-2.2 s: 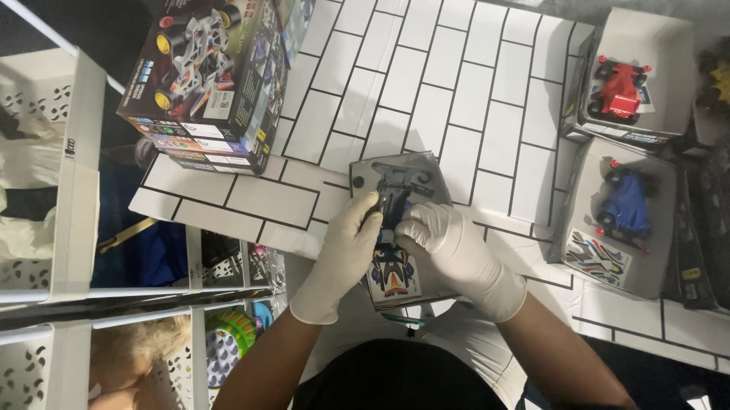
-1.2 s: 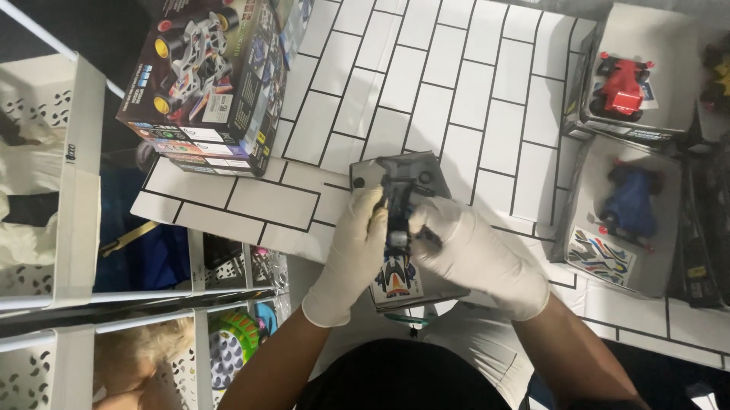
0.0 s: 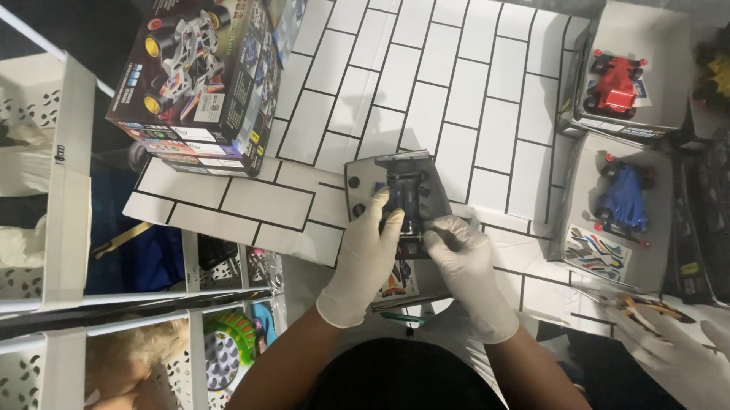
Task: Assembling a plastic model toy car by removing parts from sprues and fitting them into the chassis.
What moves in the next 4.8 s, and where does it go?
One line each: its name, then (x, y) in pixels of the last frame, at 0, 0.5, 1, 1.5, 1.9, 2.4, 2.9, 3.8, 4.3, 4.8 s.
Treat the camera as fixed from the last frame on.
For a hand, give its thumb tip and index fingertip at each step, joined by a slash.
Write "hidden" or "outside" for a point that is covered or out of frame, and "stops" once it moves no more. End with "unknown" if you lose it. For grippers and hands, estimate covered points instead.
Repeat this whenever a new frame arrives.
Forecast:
black toy car chassis: (405, 205) (407, 233) (394, 256) (394, 256) (394, 256) (394, 256) (408, 197) (399, 214) (405, 220) (413, 232)
small silver and blue motor: (448, 238) (453, 225) hidden hidden hidden hidden hidden (473, 225) (473, 225) hidden
left hand: (395, 209)/(385, 193) (409, 247)/(387, 206) (396, 210)/(394, 186) (393, 213)/(390, 195) (384, 211)/(381, 187) (405, 213)/(411, 181) (364, 189)/(367, 176) (364, 230)/(365, 210) (368, 232)/(376, 208) (380, 251)/(397, 221)
right hand: (445, 230)/(444, 225) (454, 223)/(441, 211) (391, 205)/(396, 190) (390, 205)/(392, 198) (379, 200)/(378, 191) (419, 261)/(429, 239) (433, 224)/(476, 180) (419, 217)/(416, 228) (429, 238)/(421, 247) (448, 240)/(445, 245)

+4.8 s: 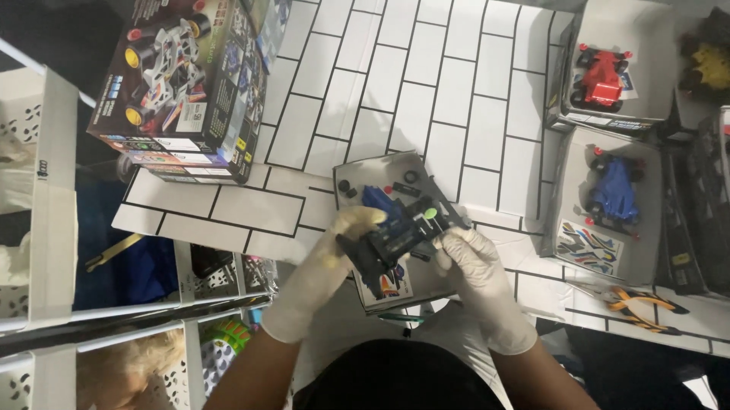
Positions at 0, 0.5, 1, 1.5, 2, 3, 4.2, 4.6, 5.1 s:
black toy car chassis: (401, 233) (408, 261) (406, 259) (404, 258) (396, 259) (390, 227) (384, 257) stops
thin metal axle: hidden hidden hidden hidden (423, 228) hidden (444, 207) hidden hidden
left hand: (367, 255)/(384, 224) (371, 249)/(415, 243) (413, 251)/(422, 212) (409, 251)/(411, 215) (406, 236)/(406, 225) (386, 244)/(395, 193) (383, 218)/(381, 225) (389, 208)/(390, 207) (415, 216)/(410, 176)
right hand: (439, 240)/(436, 245) (444, 253)/(442, 257) (443, 253)/(438, 239) (447, 237)/(449, 237) (436, 238)/(441, 236) (389, 225)/(396, 226) (456, 193)/(442, 192) (447, 183)/(439, 180) (417, 203)/(408, 179)

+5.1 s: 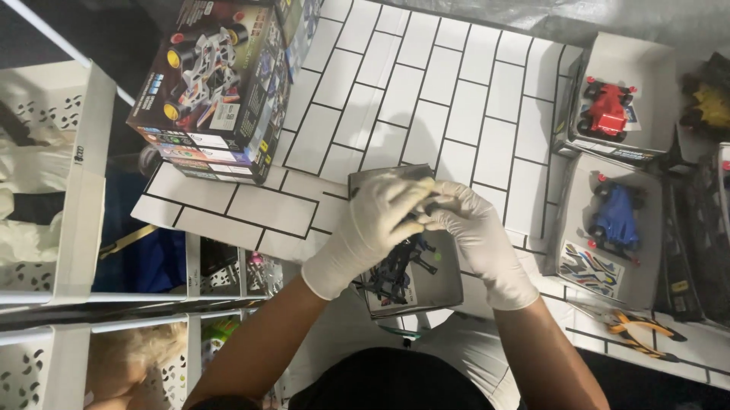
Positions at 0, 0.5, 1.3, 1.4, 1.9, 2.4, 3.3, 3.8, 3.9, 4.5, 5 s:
black toy car chassis: (395, 265) (395, 265) (395, 265) (395, 265) (383, 175) (408, 193) (368, 194) (384, 196) (385, 196) (386, 198) (386, 208)
left hand: (427, 224)/(425, 186) (426, 214)/(417, 193) (388, 188)/(396, 159) (377, 190)/(380, 160) (362, 191)/(392, 160) (395, 204)/(403, 168) (365, 196)/(378, 167) (368, 199)/(377, 171) (368, 203)/(374, 176) (369, 206)/(378, 168) (388, 244)/(391, 192)
right hand: (430, 212)/(423, 189) (409, 207)/(413, 197) (408, 193)/(398, 180) (396, 205)/(392, 188) (418, 210)/(420, 202) (422, 235)/(421, 209) (414, 230)/(406, 211) (400, 232)/(386, 214) (399, 234)/(387, 218) (391, 230)/(391, 234) (386, 225)/(389, 228)

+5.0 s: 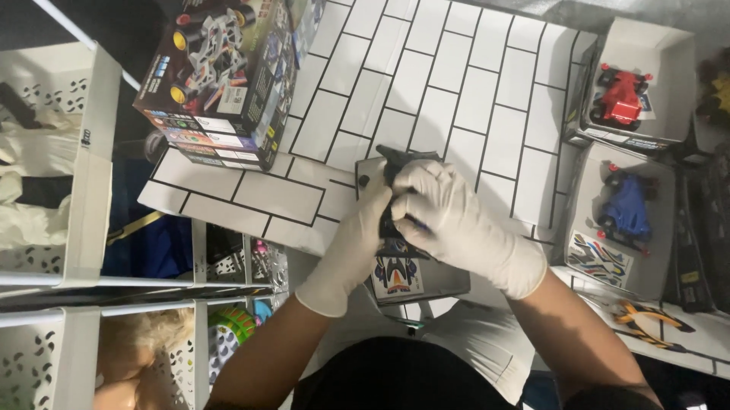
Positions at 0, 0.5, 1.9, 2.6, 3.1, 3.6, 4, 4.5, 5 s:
black toy car chassis: (398, 199) (411, 198) (424, 200) (416, 196) (425, 228) (400, 186) stops
open cardboard parts tray: (411, 230) (411, 230) (411, 230) (411, 230) (411, 230) (421, 225) (447, 207) (455, 182) (339, 189)
box lid with blue race car picture: hidden hidden hidden hidden hidden hidden hidden (456, 261) (456, 201)
left hand: (401, 236)/(405, 183) (399, 212)/(403, 200) (407, 216)/(408, 170) (396, 200)/(410, 161) (416, 240)/(394, 205) (380, 223)/(370, 210) (399, 199)/(398, 190) (402, 168)/(400, 163) (304, 184)/(293, 171)
right hand: (399, 217)/(402, 220) (411, 223)/(412, 224) (414, 234)/(427, 248) (419, 248)/(430, 253) (450, 215)/(447, 201) (461, 233)/(470, 232) (494, 216)/(498, 217) (500, 185)/(505, 184) (405, 237)/(401, 199)

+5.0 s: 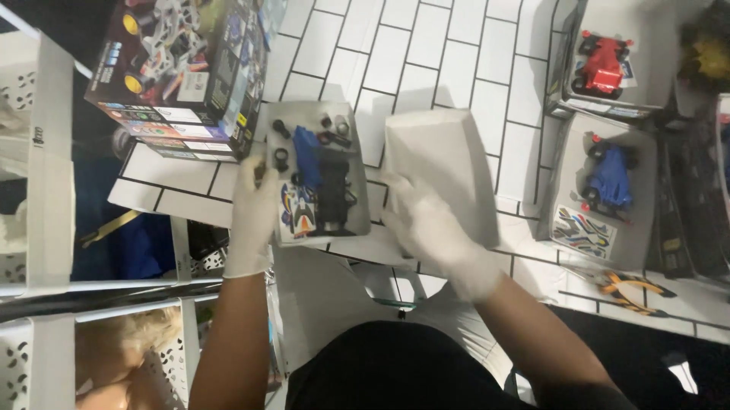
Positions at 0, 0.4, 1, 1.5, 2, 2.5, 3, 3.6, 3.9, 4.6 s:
open cardboard parts tray: (316, 172) (335, 172) (369, 161) stops
box lid with blue race car picture: (439, 179) (466, 155) (406, 108) (323, 150) (295, 166) stops
orange-handled pliers: (622, 287) (622, 287) (622, 287) (622, 287) (622, 287) (619, 284) (610, 295) (419, 230) (417, 205) (422, 220)
small silver and blue motor: hidden hidden hidden (463, 207) (444, 230) (384, 221) (377, 222) (365, 219) hidden hidden
left hand: (278, 169)/(267, 156) (297, 179)/(287, 160) (376, 192)/(354, 149) (300, 204)/(271, 169) (426, 244)/(416, 203) (385, 225)/(384, 215) (378, 223)/(393, 224) (360, 212)/(383, 200) (381, 217)/(405, 211) (368, 207)/(389, 201)
right hand: (388, 219)/(381, 179) (445, 236)/(434, 192) (506, 195)/(518, 178) (472, 225)/(491, 186) (436, 232)/(454, 219) (615, 297)/(659, 276) (602, 312)/(614, 296) (435, 240)/(410, 224) (420, 218)/(403, 194) (433, 228)/(409, 209)

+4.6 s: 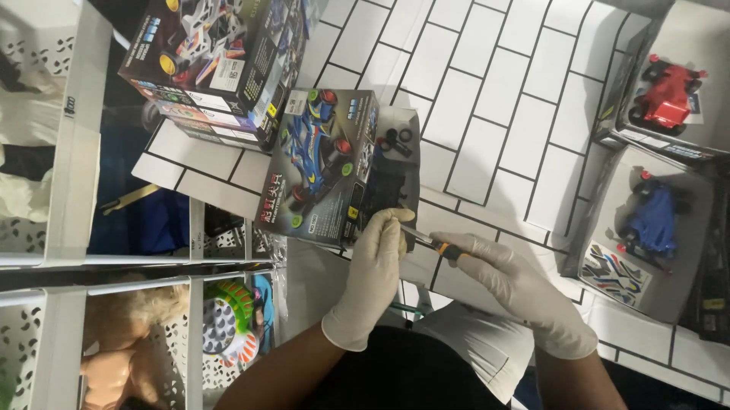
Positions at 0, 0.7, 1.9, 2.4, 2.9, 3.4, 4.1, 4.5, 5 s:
box lid with blue race car picture: (316, 166) (316, 166) (347, 149) (412, 143) (378, 169) (381, 172) (393, 175) (387, 171) (383, 167)
orange-handled pliers: (445, 247) (430, 236) (531, 225) stops
left hand: (390, 223)/(412, 219) (394, 215)/(398, 192) (311, 197)/(297, 165) (378, 176)/(350, 138) (326, 260)/(311, 227) (338, 241)/(323, 240) (345, 242)/(350, 219) (350, 241)/(351, 216) (393, 241)/(414, 209)
right hand: (456, 256)/(433, 231) (435, 260)/(434, 220) (373, 283)/(405, 203) (440, 215)/(481, 169) (419, 231)/(428, 197) (415, 239)/(423, 207) (428, 270)/(452, 211) (433, 254)/(441, 216) (426, 245)/(428, 228)

